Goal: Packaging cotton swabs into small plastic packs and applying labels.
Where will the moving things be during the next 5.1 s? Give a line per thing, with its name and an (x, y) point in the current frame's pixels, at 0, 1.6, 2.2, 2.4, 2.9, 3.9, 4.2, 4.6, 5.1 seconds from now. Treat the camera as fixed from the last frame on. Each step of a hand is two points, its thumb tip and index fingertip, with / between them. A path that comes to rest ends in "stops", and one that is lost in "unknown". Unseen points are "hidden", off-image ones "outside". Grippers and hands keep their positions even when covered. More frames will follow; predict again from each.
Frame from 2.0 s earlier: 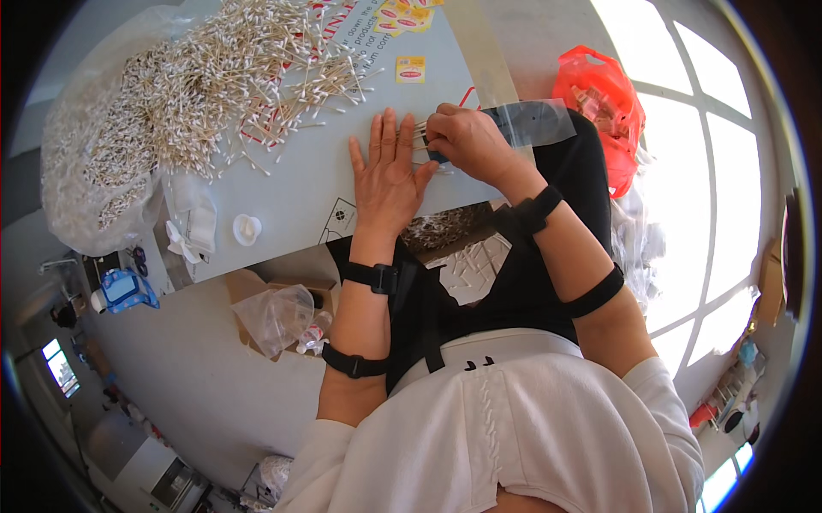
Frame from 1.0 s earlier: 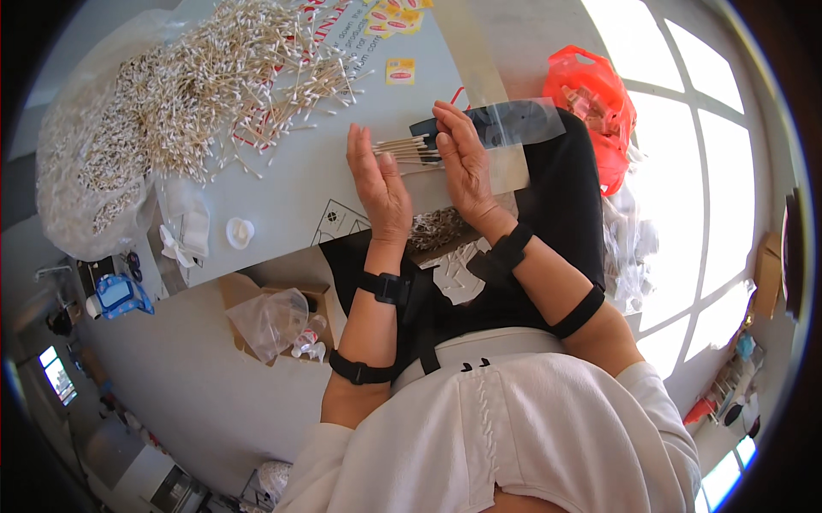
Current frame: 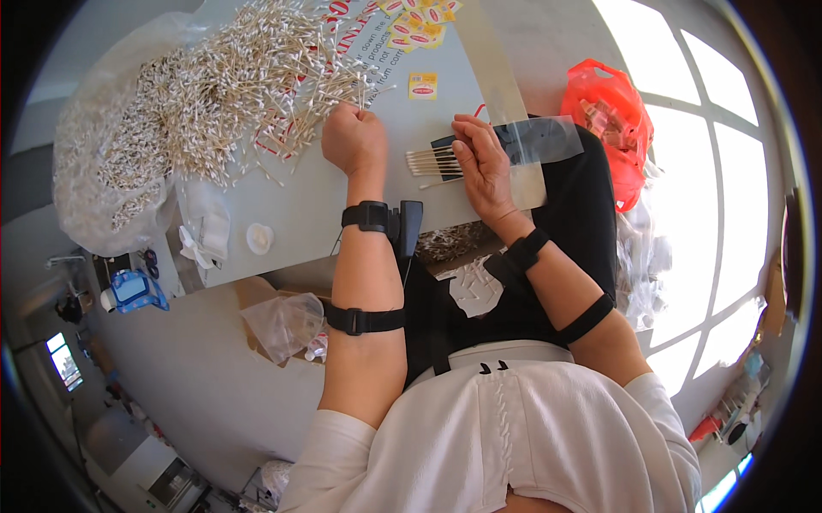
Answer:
small bunch of cotton swabs: hidden (409, 117) (402, 110) (411, 116) (422, 125) (430, 142) (432, 140) (430, 141) hidden
left hand: (368, 112)/(358, 120) (397, 129)/(395, 125) (392, 114)/(388, 113) (397, 118)/(394, 115) (410, 125)/(407, 124) (396, 134)/(386, 113) (390, 129)/(384, 107) (402, 125)/(394, 102) (445, 166)/(420, 128)
right hand: (454, 142)/(457, 125) (459, 130)/(459, 127) (459, 140)/(459, 135) (460, 142)/(459, 136) (463, 142)/(460, 124) (457, 128)/(453, 106) (466, 114)/(460, 95) (458, 106)/(444, 92) (468, 122)/(452, 107)

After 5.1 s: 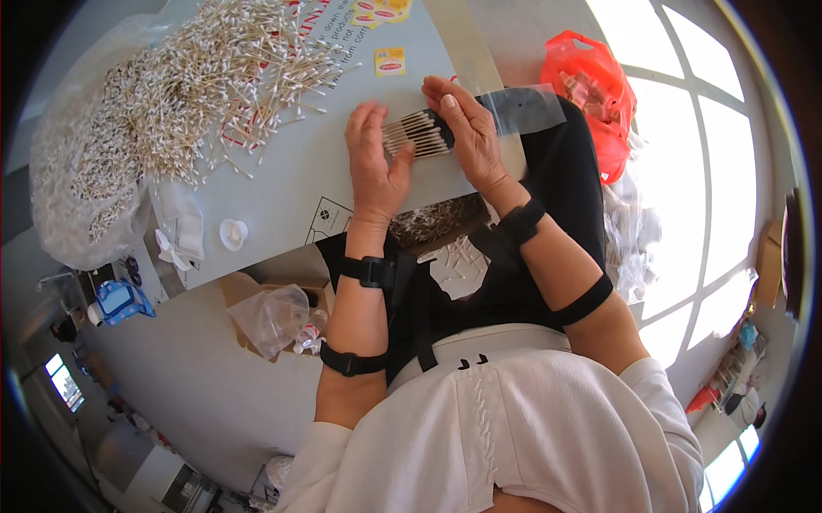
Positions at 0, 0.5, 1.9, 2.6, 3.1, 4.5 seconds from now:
row of cotton swabs: (414, 135) (410, 139) (399, 145) (402, 140) (410, 138) (418, 139)
single cotton swab: hidden hidden (384, 127) (356, 158) hidden hidden
left hand: (419, 143)/(390, 105) (368, 131)/(364, 124) (379, 142)/(372, 142) (350, 174)/(345, 176) (388, 153)/(382, 138) (394, 122)/(395, 107)
right hand: (440, 95)/(424, 81) (461, 103)/(454, 100) (409, 146)/(398, 135) (420, 132)/(418, 129) (441, 117)/(441, 107) (445, 161)/(453, 136)

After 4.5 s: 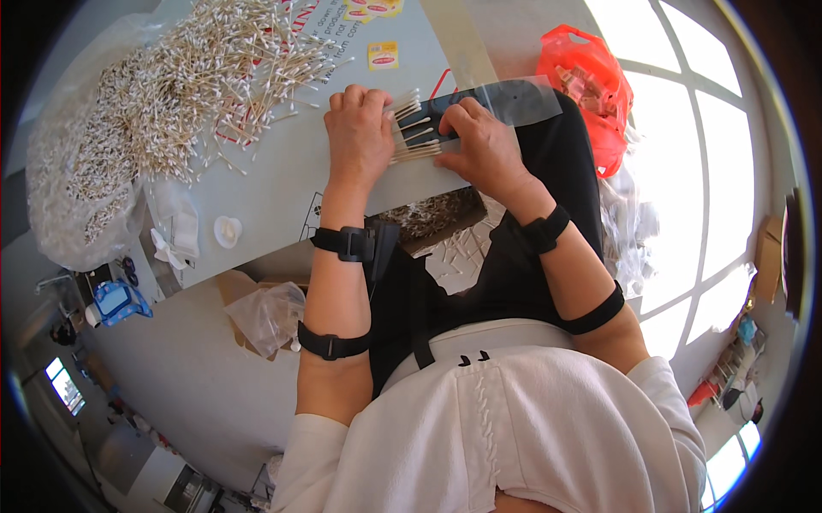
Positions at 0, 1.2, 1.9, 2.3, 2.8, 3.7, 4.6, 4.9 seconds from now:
left hand: (388, 116)/(389, 100) (347, 107)/(344, 101) (375, 112)/(375, 110) (358, 91)/(362, 78) (355, 97)/(360, 81) (411, 149)/(377, 105) unknown
right hand: (440, 154)/(447, 129) (439, 118)/(459, 120) (446, 104)/(447, 99) (429, 90)/(419, 70) (429, 91)/(419, 73) (459, 96)/(447, 85) (441, 136)/(440, 132) (440, 134)/(439, 128)

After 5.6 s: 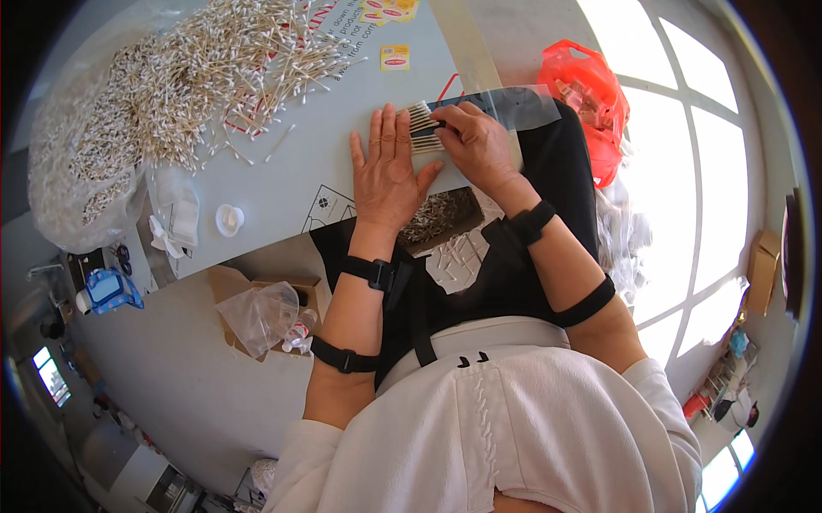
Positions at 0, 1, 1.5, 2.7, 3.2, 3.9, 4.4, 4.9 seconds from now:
row of cotton swabs: (421, 128) (421, 130) (419, 128) (455, 119) (453, 120) (465, 118) (474, 116) (481, 114)
small clear plastic bag: (521, 108) (521, 108) (521, 108) (527, 105) (529, 108) (502, 105) (499, 106) (506, 108)
right hand: (441, 129)/(437, 116) (438, 125)/(435, 114) (440, 138)/(429, 103) (491, 113)/(492, 106) (468, 116)/(469, 117) (488, 110)/(495, 109) stops

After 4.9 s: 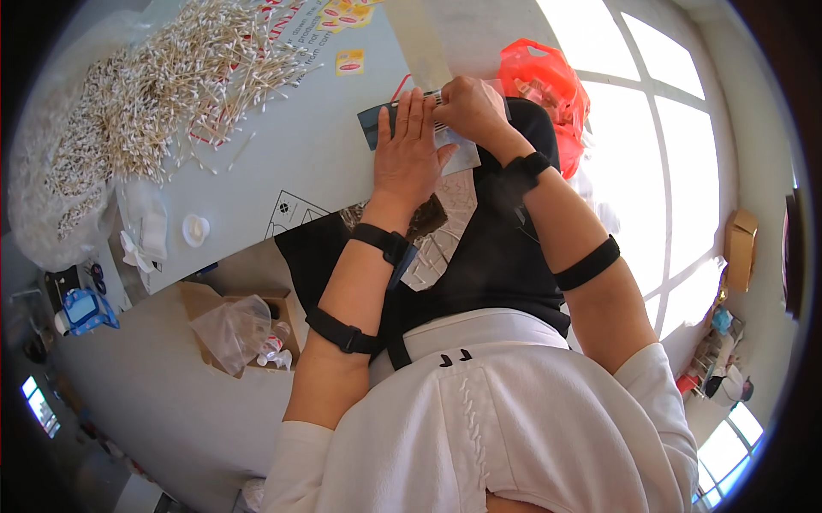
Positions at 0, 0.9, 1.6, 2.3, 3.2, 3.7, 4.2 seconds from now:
small clear plastic bag: (460, 105) (482, 99) (471, 105) (460, 105) stops
left hand: (452, 145)/(430, 97) (418, 96)/(396, 69) (385, 89)/(365, 73) (415, 81)/(390, 61) (444, 144)/(417, 92) (428, 150)/(388, 107) (437, 152)/(408, 103)
right hand: (438, 110)/(450, 111) (433, 114)/(440, 113) (494, 87)/(498, 97) (456, 88)/(452, 96) (452, 103)/(453, 103) stops

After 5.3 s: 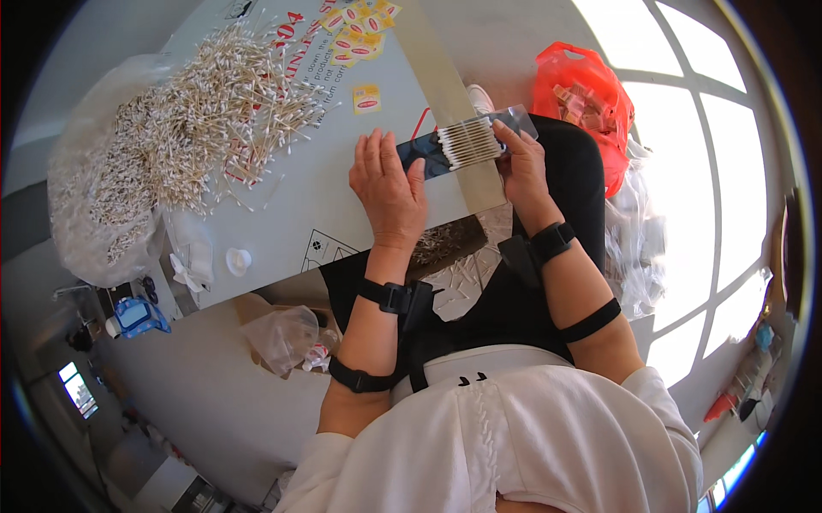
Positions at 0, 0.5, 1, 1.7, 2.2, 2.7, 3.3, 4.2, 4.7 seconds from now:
yellow paper label: (366, 99) (378, 98) (368, 99) (361, 102) (367, 94) (354, 98) (411, 160) (438, 146) (458, 139)
left hand: (423, 163)/(391, 133) (379, 111)/(358, 105) (369, 112)/(350, 117) (346, 105)/(330, 109) (372, 104)/(355, 100) (354, 100)/(348, 102) (406, 160)/(399, 169) (429, 140)/(421, 148) (452, 135)/(433, 137)

